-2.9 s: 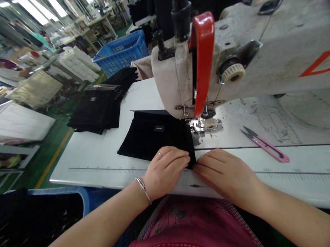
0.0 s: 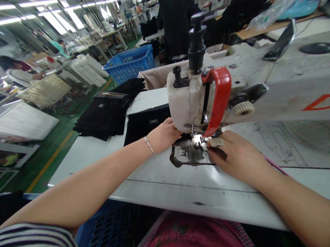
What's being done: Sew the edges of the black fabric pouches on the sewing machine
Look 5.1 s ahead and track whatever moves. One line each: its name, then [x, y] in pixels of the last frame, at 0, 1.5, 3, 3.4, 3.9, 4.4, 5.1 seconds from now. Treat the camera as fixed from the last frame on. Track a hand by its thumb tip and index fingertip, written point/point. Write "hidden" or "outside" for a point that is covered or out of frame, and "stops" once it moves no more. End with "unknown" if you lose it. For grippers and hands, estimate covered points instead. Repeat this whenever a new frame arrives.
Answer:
black fabric zipper pouch: [151, 126] [170, 189] [172, 189] [169, 182] [169, 158] [168, 140] [167, 119]
left hand: [184, 135]/[190, 132] [151, 219]/[163, 198] outside/[205, 246] [194, 225]/[208, 202] [194, 213]/[202, 209] [191, 181]/[198, 178] [186, 144]/[192, 144]
right hand: [211, 149]/[209, 147] [204, 232]/[196, 221] outside outside [212, 218]/[198, 208] [209, 188]/[197, 178] [203, 156]/[197, 148]

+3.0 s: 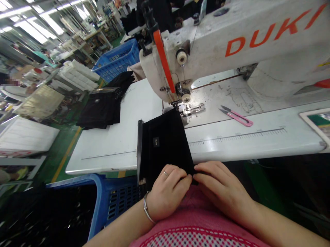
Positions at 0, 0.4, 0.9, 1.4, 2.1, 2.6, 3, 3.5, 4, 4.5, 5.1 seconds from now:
black fabric zipper pouch: [164, 150] [161, 144] [160, 129] [158, 116] [155, 101] [154, 97] [148, 130] [159, 146] [156, 136] [156, 137] [154, 118]
left hand: [186, 183]/[192, 181] [182, 169]/[191, 152] [181, 161]/[187, 157] [178, 141]/[184, 139] [174, 118]/[179, 117] [173, 113]/[177, 114] [172, 122]/[177, 118] [172, 125]/[180, 117] [186, 164]/[186, 145] [186, 160]/[189, 147] [179, 137]/[183, 130]
right hand: [204, 184]/[196, 182] [201, 180]/[189, 178] [193, 159]/[184, 156] [192, 144]/[183, 139] [188, 124]/[183, 120] [188, 121]/[185, 120] [192, 118]/[193, 117] [191, 125]/[182, 121] [192, 146]/[196, 153] [193, 146]/[192, 145] [187, 130]/[183, 131]

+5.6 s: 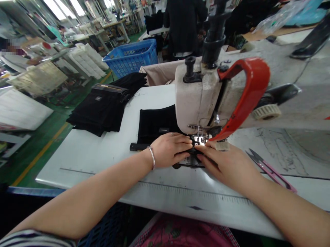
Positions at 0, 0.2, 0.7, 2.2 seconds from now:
left hand: [190, 154]/[193, 148] [189, 154]/[193, 148] [191, 153]/[194, 153] [187, 142]/[190, 142]
right hand: [202, 157]/[196, 149] [205, 155]/[201, 148] [202, 158]/[197, 152] [201, 148]/[194, 146]

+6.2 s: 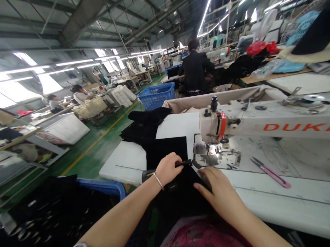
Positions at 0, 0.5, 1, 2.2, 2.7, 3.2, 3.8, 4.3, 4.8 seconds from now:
black fabric zipper pouch: [174, 178] [194, 187] [203, 191] [187, 160] [187, 160] [186, 160] [186, 161] [188, 159] [189, 158]
left hand: [183, 166]/[182, 165] [189, 178]/[190, 170] [187, 180]/[189, 176] [204, 142]/[204, 140] [205, 153]/[210, 150] [205, 155]/[211, 151] [205, 154]/[211, 151] [202, 182]/[215, 170] [201, 170]/[208, 164]
right hand: [199, 184]/[199, 177] [209, 187]/[207, 186] [210, 188]/[213, 189] [214, 159]/[206, 157] [213, 164]/[206, 160] [214, 165]/[206, 161] [214, 164]/[207, 161] [231, 158]/[227, 154] [224, 195]/[217, 184]

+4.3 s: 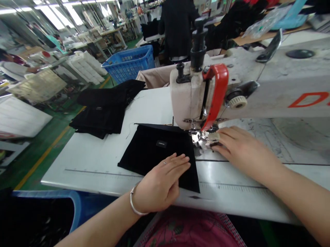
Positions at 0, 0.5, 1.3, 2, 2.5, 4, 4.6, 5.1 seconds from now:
black fabric zipper pouch: [161, 154] [160, 154] [162, 152] [162, 154] [160, 152] [159, 116] [157, 114] [147, 128]
left hand: [177, 184]/[195, 167] [177, 169]/[186, 161] [188, 187]/[198, 182] [193, 196]/[201, 190] [190, 194]/[198, 194] [184, 135]/[188, 138] [183, 134]/[188, 137] [182, 135]/[185, 129]
right hand: [216, 146]/[211, 141] [205, 198]/[197, 184] [206, 200]/[197, 195] [206, 204]/[199, 202] [208, 203]/[195, 194] [197, 154]/[192, 147] [200, 151]/[195, 149] [209, 146]/[206, 144]

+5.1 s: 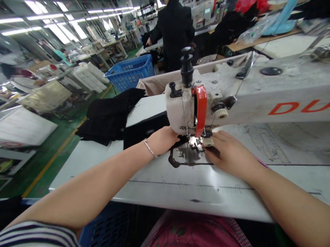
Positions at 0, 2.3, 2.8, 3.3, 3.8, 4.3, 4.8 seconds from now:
black fabric zipper pouch: [148, 134] [168, 184] [168, 178] [166, 186] [168, 184] stops
right hand: [208, 150]/[205, 148] [183, 187]/[196, 185] unknown

